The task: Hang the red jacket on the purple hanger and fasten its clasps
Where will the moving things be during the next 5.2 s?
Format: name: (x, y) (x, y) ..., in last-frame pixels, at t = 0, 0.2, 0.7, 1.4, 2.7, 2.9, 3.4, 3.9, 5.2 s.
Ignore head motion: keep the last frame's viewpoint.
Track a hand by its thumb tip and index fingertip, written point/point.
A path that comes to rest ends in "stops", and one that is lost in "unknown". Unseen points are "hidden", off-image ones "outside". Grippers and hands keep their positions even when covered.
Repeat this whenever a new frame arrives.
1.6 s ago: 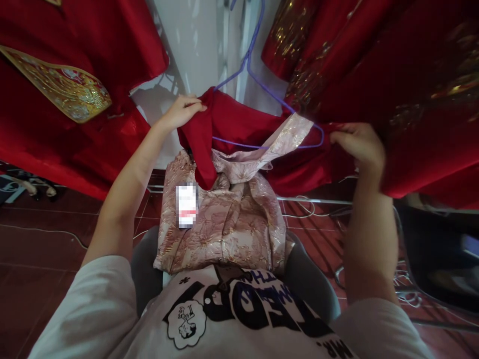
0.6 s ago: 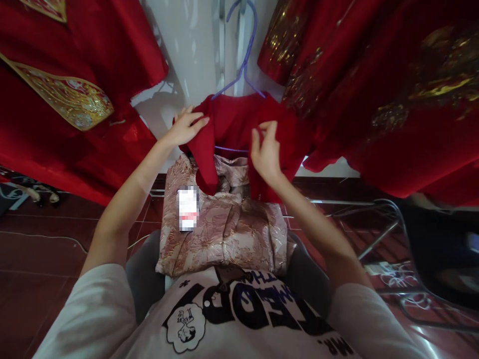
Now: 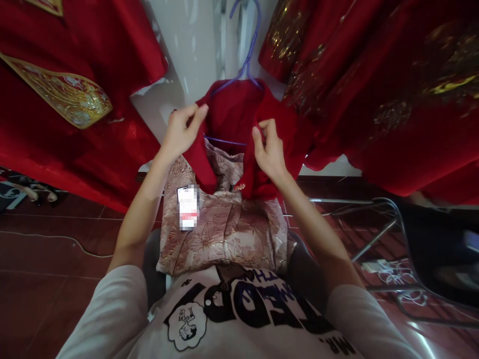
red jacket: (239, 130) (242, 135) stops
left hand: (210, 110)/(193, 127) (228, 143)/(217, 136) (233, 144)/(231, 131) (227, 151)/(229, 147) (202, 149)/(212, 146) (198, 157)/(203, 153) (207, 162)/(212, 155) (210, 161)/(213, 155) (214, 182)/(216, 176)
right hand: (253, 127)/(250, 126) (250, 124)/(246, 124) (239, 128)/(232, 129) (235, 142)/(235, 138) (271, 155)/(272, 147) (271, 156)/(274, 144) (222, 159)/(222, 154) (217, 156)/(218, 150) (236, 166)/(234, 167)

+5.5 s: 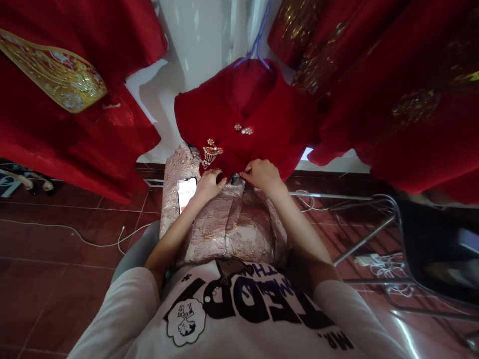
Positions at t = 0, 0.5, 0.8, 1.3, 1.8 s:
left hand: (224, 179)/(222, 171) (220, 179)/(222, 172) (221, 179)/(222, 171) (214, 179)/(220, 175) (217, 179)/(220, 175)
right hand: (241, 175)/(244, 174) (241, 179)/(246, 172) (238, 180)/(244, 172) (226, 176)/(224, 175) (226, 175)/(222, 175)

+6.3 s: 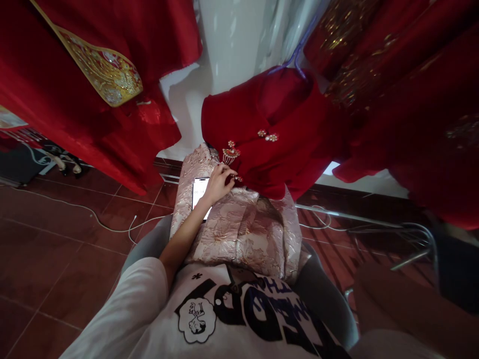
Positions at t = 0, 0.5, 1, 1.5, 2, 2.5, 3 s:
left hand: (231, 178)/(237, 175) (234, 182)/(236, 176) (235, 177)/(235, 177) (236, 174)/(235, 176) (236, 156)/(234, 151) (235, 149)/(231, 150) (265, 140)/(265, 133)

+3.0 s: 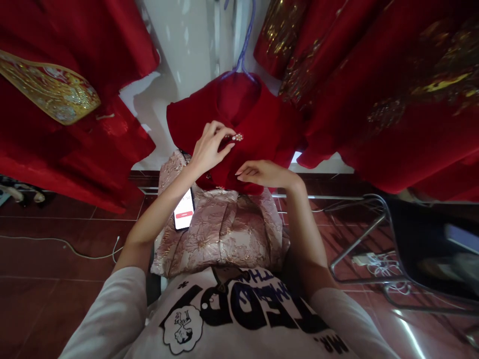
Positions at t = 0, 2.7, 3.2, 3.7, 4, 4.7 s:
red jacket: (236, 135) (233, 134) (232, 132) (234, 124) (233, 123) (233, 116)
pink brocade dress: (222, 227) (222, 227) (222, 227) (222, 227) (224, 216) (222, 212)
right hand: (237, 179)/(236, 178) (232, 133)/(232, 125) (222, 123)/(257, 119) (256, 129)/(270, 120) (257, 124)/(267, 117) (258, 117)/(277, 111)

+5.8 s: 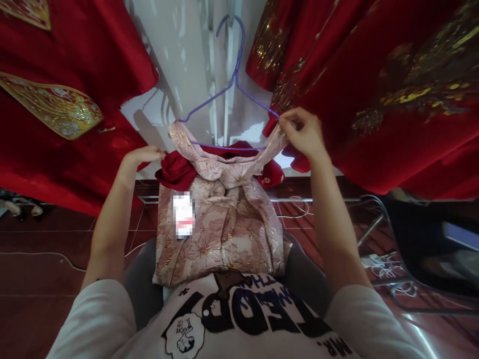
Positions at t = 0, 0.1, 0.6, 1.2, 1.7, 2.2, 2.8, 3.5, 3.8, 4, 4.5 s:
red jacket: (217, 158) (231, 154) (231, 154) (231, 154) (231, 154) (231, 154) (231, 154) (231, 154) (231, 154) (231, 154) (178, 171)
left hand: (166, 154)/(167, 154) (165, 127)/(169, 127) (172, 134)/(176, 138) (209, 148)/(210, 147) (212, 160)/(217, 156) (206, 160)/(217, 153) (212, 161)/(216, 159) (155, 132)/(159, 145) (157, 129)/(161, 142) (180, 113)/(179, 124) (186, 159)/(185, 153)
right hand: (276, 118)/(276, 122) (274, 119)/(276, 119) (297, 127)/(289, 132) (281, 155)/(284, 148) (304, 148)/(308, 148) (305, 152)/(311, 148) (301, 128)/(302, 129) (274, 114)/(273, 121) stops

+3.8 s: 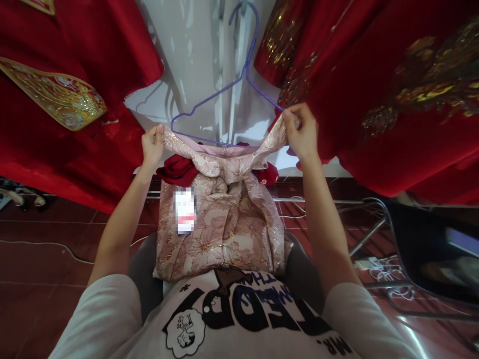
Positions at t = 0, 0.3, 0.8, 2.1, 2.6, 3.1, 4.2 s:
red jacket: (180, 171) (180, 171) (181, 167) (215, 138) (228, 135) (242, 131) (238, 135)
left hand: (161, 123)/(165, 136) (184, 106)/(183, 118) (189, 154)/(188, 149) (220, 105)/(203, 111) (204, 113)/(189, 121) (203, 116)/(193, 123) (216, 135)/(213, 132)

